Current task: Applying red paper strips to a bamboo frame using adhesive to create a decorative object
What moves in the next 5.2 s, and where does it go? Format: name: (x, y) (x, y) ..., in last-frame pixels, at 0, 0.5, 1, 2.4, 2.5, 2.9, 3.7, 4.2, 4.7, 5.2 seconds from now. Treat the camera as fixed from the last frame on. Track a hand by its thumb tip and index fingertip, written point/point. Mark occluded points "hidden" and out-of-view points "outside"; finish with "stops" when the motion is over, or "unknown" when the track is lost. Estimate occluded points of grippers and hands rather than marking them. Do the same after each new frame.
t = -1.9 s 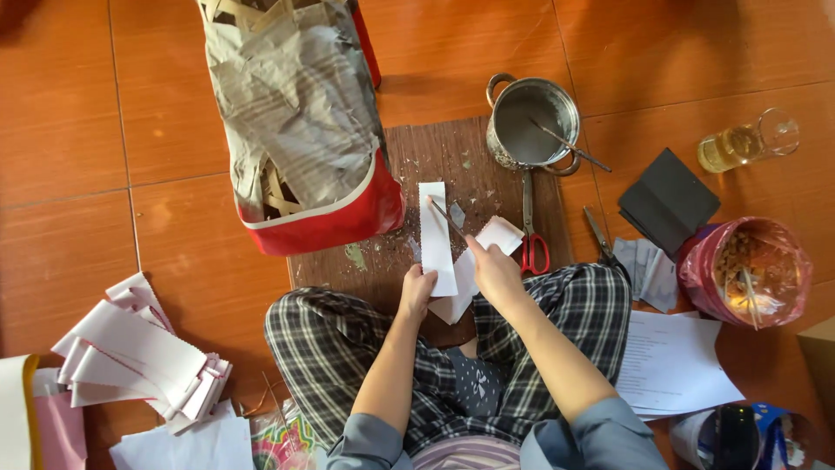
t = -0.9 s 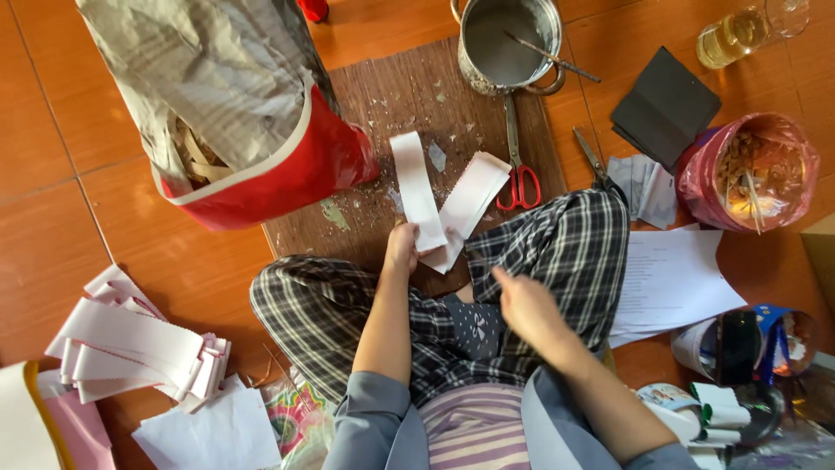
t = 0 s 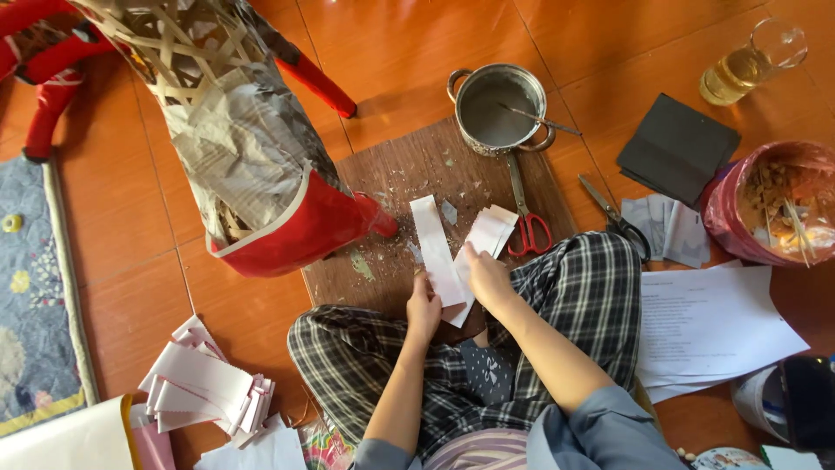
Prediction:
thin glue brush: (457, 240) (523, 147) (530, 155) stops
red paper strip with white back: (436, 249) (431, 252) (417, 249) (267, 226) (271, 221) (279, 216) (289, 215) (280, 210) (279, 218) (273, 206)
left hand: (435, 297)/(428, 276) (441, 302)/(448, 289) (428, 286)/(431, 280) (164, 286)/(145, 257) (171, 278)/(155, 251) (182, 267)/(164, 241) (212, 255)/(197, 228) (196, 258)/(202, 225) (212, 262)/(220, 231) (195, 265)/(209, 231)
right hand: (474, 269)/(464, 245) (523, 162)/(513, 162) (492, 227)/(480, 209) (315, 208)/(322, 237) (315, 204)/(319, 232) (312, 195)/(317, 220) (320, 197)/(325, 204) (313, 224)/(299, 173) (287, 236)/(266, 203) (288, 231)/(285, 183)

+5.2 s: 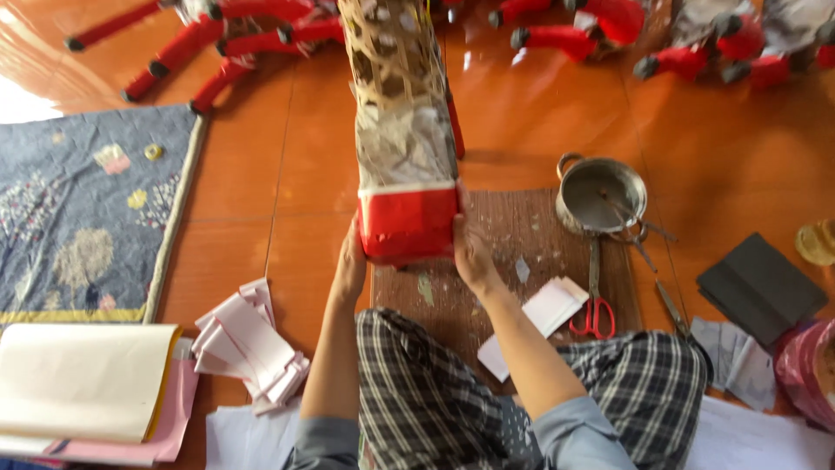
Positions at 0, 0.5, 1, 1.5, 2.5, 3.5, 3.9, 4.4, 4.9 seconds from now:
thin glue brush: (631, 235) (631, 235) (656, 215) (588, 218) (520, 259) (533, 284) (542, 270) (547, 268) (629, 231)
red paper strip with white back: hidden (535, 327) (539, 320) (532, 308) (508, 284) (508, 294) (508, 295) (506, 295) (503, 290)
left hand: (353, 220)/(364, 200) (495, 330)/(485, 317) (506, 342)/(499, 329) (500, 320)/(496, 317) (502, 313)/(497, 306) (500, 323)/(496, 322) (502, 326)/(497, 325) (488, 334)/(498, 333) (502, 329)/(495, 326)
right hand: (451, 215)/(450, 181) (541, 336)/(548, 314) (610, 233)/(615, 227) (575, 253)/(579, 241) (541, 294)/(533, 278) (548, 328)/(544, 304) (548, 303)/(545, 291) (555, 286)/(554, 274) (597, 265)/(591, 256)

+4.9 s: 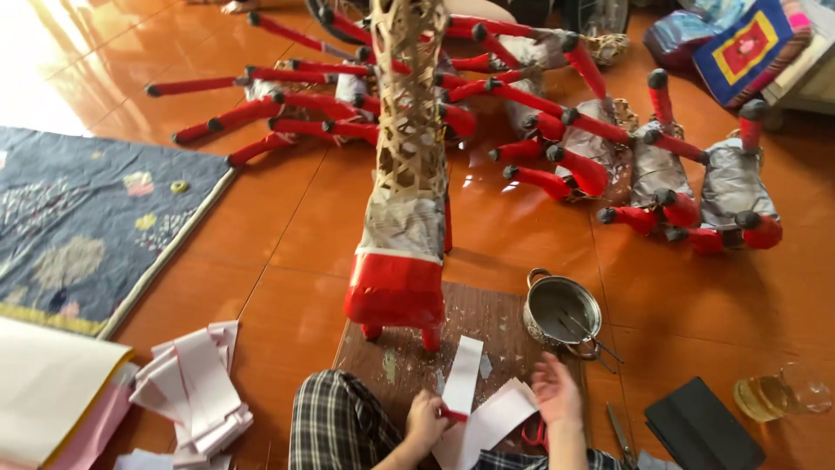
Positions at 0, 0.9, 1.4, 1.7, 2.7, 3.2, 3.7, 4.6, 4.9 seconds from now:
thin glue brush: (587, 345) (587, 345) (587, 345) (587, 345) (587, 345) (587, 345) (587, 345) (585, 334) (574, 321)
red paper strip with white back: (461, 379) (405, 303) (400, 253) (402, 255) (396, 256) (395, 257) (394, 256) (402, 247) (402, 247)
left hand: (453, 419)/(446, 415) (324, 307)/(324, 306) (330, 255)/(340, 233) (338, 258)/(349, 239) (344, 259)/(354, 241) (345, 259)/(354, 243) (354, 249)/(363, 236) (465, 449)/(457, 425) (461, 435)/(458, 423)
right hand: (549, 367)/(545, 358) (477, 298)/(473, 304) (454, 255)/(447, 278) (449, 258)/(439, 278) (434, 257)/(445, 245) (423, 255)/(435, 241) (421, 257)/(435, 244) (556, 354)/(558, 349) (573, 355)/(578, 339)

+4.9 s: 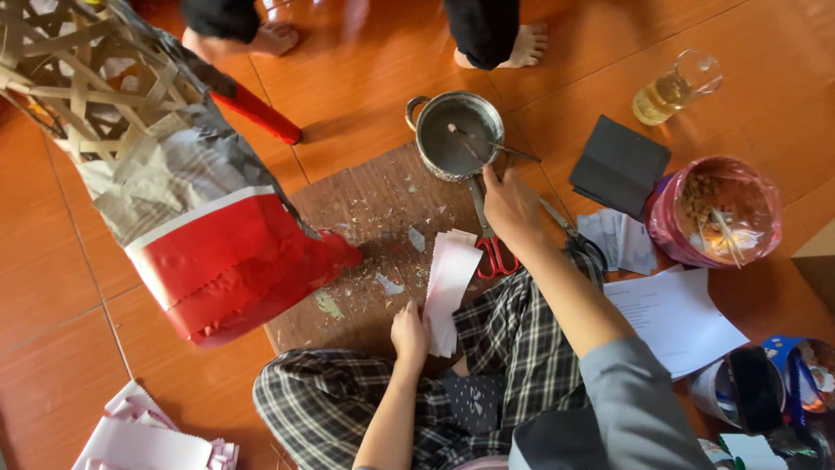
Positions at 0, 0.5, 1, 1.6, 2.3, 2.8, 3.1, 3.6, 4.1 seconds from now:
thin glue brush: (474, 153) (446, 191) (439, 224) (422, 289) (438, 360) (410, 268) (425, 262) (460, 183) (476, 172)
red paper strip with white back: (446, 285) (408, 279) (407, 274) (410, 270) (411, 280) (412, 288) (413, 290) (411, 291) (402, 322)
left hand: (427, 318)/(419, 311) (396, 305)/(393, 301) (409, 298)/(398, 297) (422, 304)/(420, 301) (412, 311)/(412, 309) (418, 325)/(414, 321) (409, 343)/(403, 318) (414, 336)/(416, 326) (390, 346)/(383, 345)
right hand: (490, 193)/(487, 172) (464, 220)/(457, 214) (465, 253)/(454, 242) (458, 323)/(443, 304) (479, 400)/(467, 382) (443, 306)/(429, 282) (449, 306)/(434, 282) (478, 231)/(471, 214) (413, 320)/(406, 315)

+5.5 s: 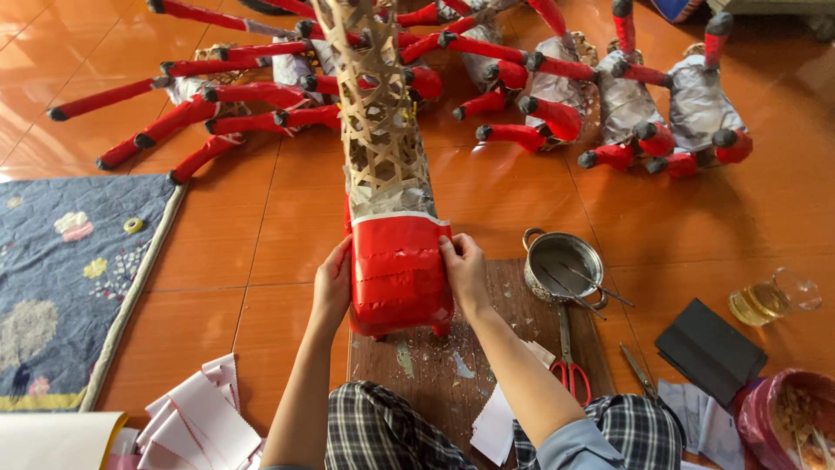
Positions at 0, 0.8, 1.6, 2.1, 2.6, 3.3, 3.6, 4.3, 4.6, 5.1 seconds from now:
thin glue brush: (574, 292) (574, 292) (574, 292) (574, 292) (574, 292) (541, 296) (543, 306) (503, 365) (502, 428) (498, 439)
red paper strip with white back: hidden hidden (518, 391) (509, 365) (508, 364) (480, 353) (478, 359) (479, 363) stops
left hand: (349, 251)/(353, 234) (342, 266)/(353, 273) (399, 375)/(393, 374) (478, 375)/(473, 378) (478, 392)/(471, 393) (468, 378)/(463, 379) (470, 380)/(465, 383) (476, 392)/(474, 391) (472, 395)/(471, 395) (469, 395)/(463, 395)
right hand: (436, 238)/(436, 250) (453, 247)/(443, 226) (485, 406)/(495, 387) (483, 396)/(486, 391) (524, 352)/(508, 341) (548, 324)/(547, 316) (557, 325)/(547, 321) (517, 399)/(506, 374) outside/(516, 449) outside/(512, 460)

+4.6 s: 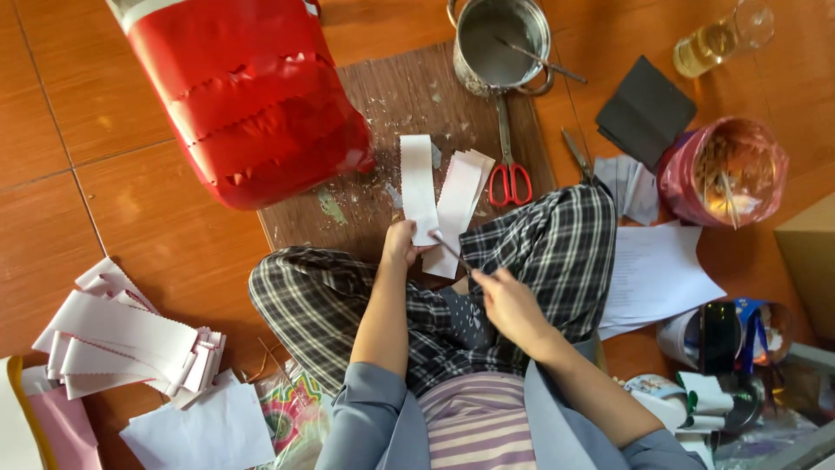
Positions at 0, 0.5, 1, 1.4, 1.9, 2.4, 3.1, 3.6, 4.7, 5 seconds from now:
thin glue brush: (454, 255) (454, 269) (433, 174) (447, 170) (501, 107) hidden hidden (527, 71) stops
red paper strip with white back: (419, 189) (418, 195) (423, 203) (428, 198) (431, 192) (456, 194) (302, 199) outside outside outside
left hand: (417, 223)/(415, 221) (413, 224)/(407, 224) (422, 237)/(414, 238) (417, 243)/(413, 223) (418, 247)/(431, 231) (442, 225)/(434, 217) (205, 283)/(213, 269) (71, 53)/outside (145, 60)/(179, 52) (117, 80)/(143, 62)
right hand: (489, 293)/(470, 272) (482, 308)/(468, 285) (453, 215)/(440, 195) (459, 213)/(447, 190) (500, 152)/(496, 128) (477, 233)/(452, 194) (403, 110)/(386, 104) outside (299, 2)/outside (339, 28)/outside

